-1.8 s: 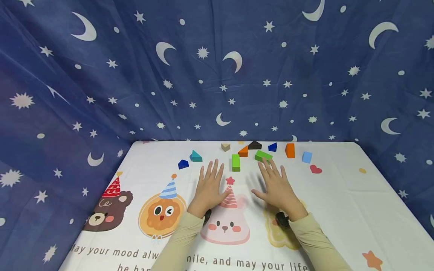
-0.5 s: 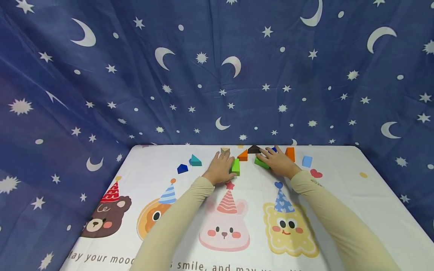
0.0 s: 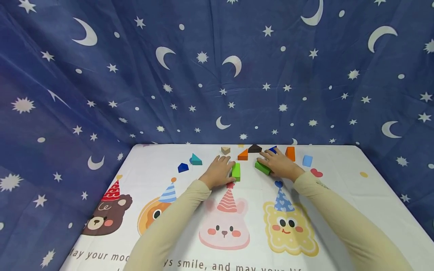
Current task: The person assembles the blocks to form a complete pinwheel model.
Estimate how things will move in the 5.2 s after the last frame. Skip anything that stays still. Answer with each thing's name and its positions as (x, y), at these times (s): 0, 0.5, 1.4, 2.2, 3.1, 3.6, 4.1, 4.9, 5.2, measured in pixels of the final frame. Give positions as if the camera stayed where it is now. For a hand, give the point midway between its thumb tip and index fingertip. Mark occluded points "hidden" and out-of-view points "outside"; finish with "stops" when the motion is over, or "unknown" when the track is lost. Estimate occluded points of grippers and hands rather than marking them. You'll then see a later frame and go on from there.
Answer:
green wooden block: (236, 172) (238, 187) (245, 203) (243, 205) stops
green wooden block: (262, 168) (259, 177) (250, 185) (240, 186) stops
left hand: (234, 171) (236, 187) (242, 202) (238, 203) stops
right hand: (262, 168) (259, 178) (251, 186) (242, 187) stops

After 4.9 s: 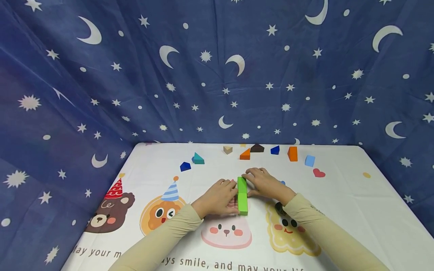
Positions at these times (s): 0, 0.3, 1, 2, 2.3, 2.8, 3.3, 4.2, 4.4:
left hand: (237, 202) (237, 202) (238, 202) (244, 205) stops

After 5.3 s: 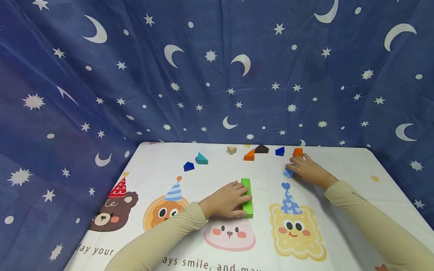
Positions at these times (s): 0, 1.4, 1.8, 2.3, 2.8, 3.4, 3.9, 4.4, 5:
light blue triangular block: (289, 172) (247, 171) (253, 173) (254, 173) (260, 176) (250, 174) (245, 175) stops
right hand: (290, 171) (249, 166) (253, 170) (256, 170) (261, 175) (251, 170) (243, 173) (245, 172) (248, 178)

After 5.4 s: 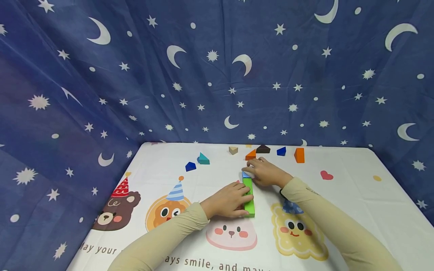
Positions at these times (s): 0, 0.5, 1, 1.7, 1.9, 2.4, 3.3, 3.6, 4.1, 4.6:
orange triangular block: (251, 155) (251, 155) (251, 155) (251, 155) (251, 155) (250, 156) (253, 163) (255, 165) (258, 168) (260, 169)
right hand: (246, 174) (243, 175) (244, 174) (244, 175) (244, 173) (254, 162) (252, 164) (252, 166) (255, 171) (264, 169)

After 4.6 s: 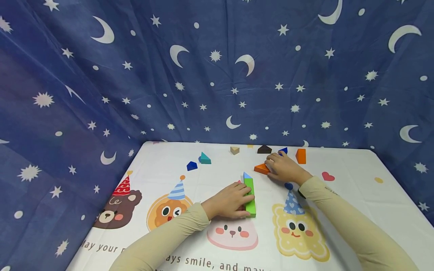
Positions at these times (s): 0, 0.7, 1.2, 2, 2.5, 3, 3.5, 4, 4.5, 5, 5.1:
orange triangular block: (262, 169) (260, 173) (254, 172) (249, 172) (250, 173) (250, 173) (252, 174) (250, 171) stops
right hand: (266, 169) (262, 170) (256, 168) (248, 169) (245, 172) (246, 172) (247, 173) (250, 171) stops

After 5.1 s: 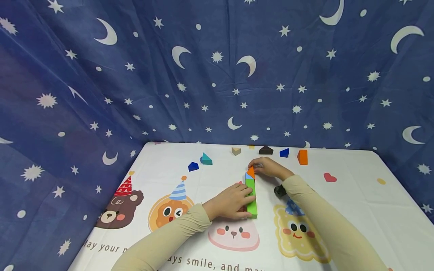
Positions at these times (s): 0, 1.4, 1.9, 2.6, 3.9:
dark blue block: (284, 153) (283, 155) (277, 160) (259, 163) (245, 163)
right hand: (251, 169) (284, 152) (278, 158) (261, 161) (253, 166)

